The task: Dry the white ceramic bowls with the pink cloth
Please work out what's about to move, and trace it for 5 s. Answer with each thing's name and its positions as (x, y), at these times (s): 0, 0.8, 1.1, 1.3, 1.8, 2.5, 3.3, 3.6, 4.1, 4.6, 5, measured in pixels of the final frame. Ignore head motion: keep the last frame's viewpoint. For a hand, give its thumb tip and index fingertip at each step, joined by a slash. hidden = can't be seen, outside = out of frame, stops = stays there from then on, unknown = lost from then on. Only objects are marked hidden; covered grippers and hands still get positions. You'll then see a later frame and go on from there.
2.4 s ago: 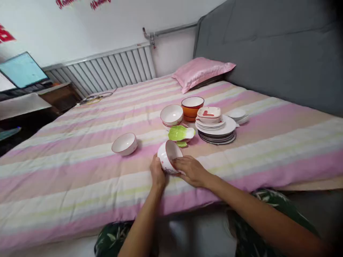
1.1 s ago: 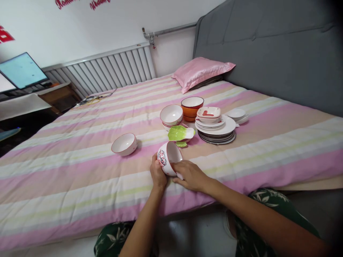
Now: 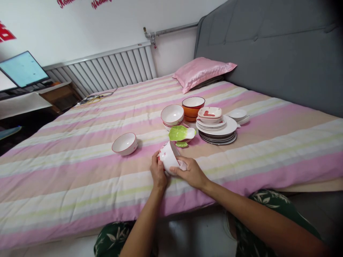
pink cloth: (182, 165) (176, 173) (178, 167) stops
green and white leaf-shaped dish: (181, 133) (181, 133) (181, 133) (181, 133) (184, 132) (201, 143) (201, 148) (211, 147) stops
pink peach-shaped bowl with green leaf handle: (182, 141) (182, 141) (182, 141) (182, 141) (182, 141) (182, 141) (182, 141) (182, 141) (182, 141) (183, 133) (184, 133)
right hand: (170, 168)/(168, 162) (170, 187)/(165, 169) (177, 155)/(172, 147) (192, 134)/(195, 130) (195, 136)/(193, 131) (213, 137)/(211, 138) (206, 143)/(203, 137) (196, 151)/(193, 144) (183, 148)/(182, 143) (186, 146)/(185, 145) (189, 141)/(186, 141)

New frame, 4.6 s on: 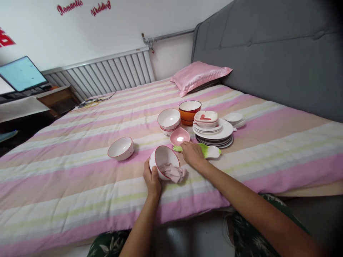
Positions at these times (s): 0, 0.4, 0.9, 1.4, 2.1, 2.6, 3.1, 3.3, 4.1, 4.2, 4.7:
green and white leaf-shaped dish: (207, 151) (207, 151) (207, 151) (207, 151) (207, 151) (207, 151) (198, 151) (199, 151) (200, 145) (197, 141) (182, 135)
pink peach-shaped bowl with green leaf handle: (180, 138) (180, 137) (182, 137) (192, 136) (180, 138) stops
right hand: (183, 150)/(182, 149) (186, 146)/(183, 146) (194, 144)/(189, 143) (206, 143)/(201, 142) (190, 144)/(185, 143) (198, 143)/(194, 137) (208, 143)/(207, 142) (209, 147)/(212, 145) (210, 143)/(210, 145) (208, 141)/(207, 142) (192, 139)/(193, 138)

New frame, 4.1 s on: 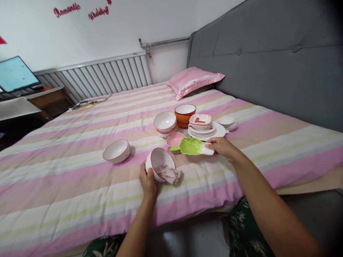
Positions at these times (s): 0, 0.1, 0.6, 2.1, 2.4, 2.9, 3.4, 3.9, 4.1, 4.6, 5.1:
pink cloth: (169, 174) (169, 174) (169, 174) (165, 175) (165, 178) (164, 173) (164, 171) (167, 179) (165, 175) (165, 169) (167, 177)
green and white leaf-shaped dish: (195, 147) (192, 144) (178, 138) (174, 143) stops
left hand: (149, 168)/(150, 159) (149, 167)/(150, 159) (149, 168)/(150, 159) (149, 168)/(150, 160) (149, 168)/(150, 159) (150, 168)/(152, 159) (153, 168)/(151, 157) (159, 169)/(150, 157) (158, 169)/(151, 158) (159, 168)/(151, 157) (161, 168)/(151, 157)
right hand: (205, 145)/(204, 147) (202, 143)/(202, 144) (188, 142)/(188, 141) (169, 194)/(160, 176) (165, 187)/(154, 174) (166, 185)/(161, 180) (166, 180)/(161, 175) (161, 184)/(157, 179) (163, 185)/(157, 178) (166, 181)/(160, 171) (164, 182)/(162, 180)

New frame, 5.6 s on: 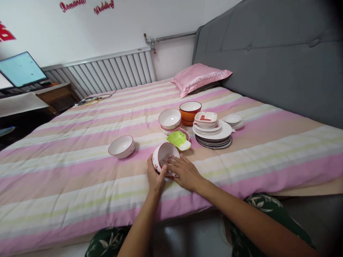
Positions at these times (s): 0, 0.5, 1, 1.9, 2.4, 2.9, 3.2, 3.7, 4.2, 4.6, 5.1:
pink cloth: (170, 163) (173, 175) (172, 165) (172, 166) (173, 173) (172, 166) (174, 171) (172, 167) (174, 172) (173, 167) (174, 171)

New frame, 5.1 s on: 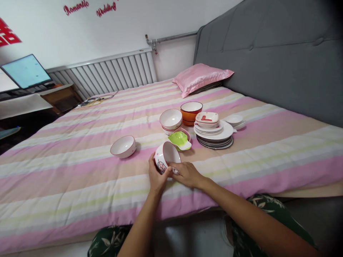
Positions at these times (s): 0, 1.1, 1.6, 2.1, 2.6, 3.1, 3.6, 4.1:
right hand: (168, 174)/(168, 169) (169, 176)/(167, 171) (171, 179)/(166, 167) (181, 152)/(178, 146) (184, 150)/(183, 144) (183, 153)/(183, 145) (172, 170)/(167, 158) (171, 179)/(165, 172)

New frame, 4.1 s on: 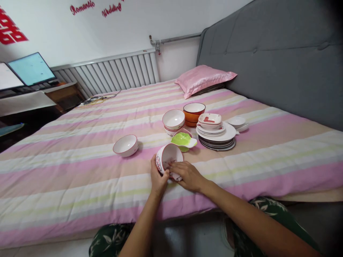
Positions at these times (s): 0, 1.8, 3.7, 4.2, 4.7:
white ceramic bowl with cartoon print: (169, 160) (164, 179) (167, 177) (167, 174) (172, 172)
pink cloth: (175, 172) (162, 165) (166, 164) (163, 167) (171, 168)
left hand: (168, 168)/(159, 155) (172, 186)/(164, 171) (176, 185)/(161, 164) (178, 185)/(161, 161) (175, 181)/(162, 159)
right hand: (173, 178)/(167, 172) (160, 191)/(150, 175) (168, 192)/(160, 177) (169, 188)/(157, 178) (174, 178)/(161, 174)

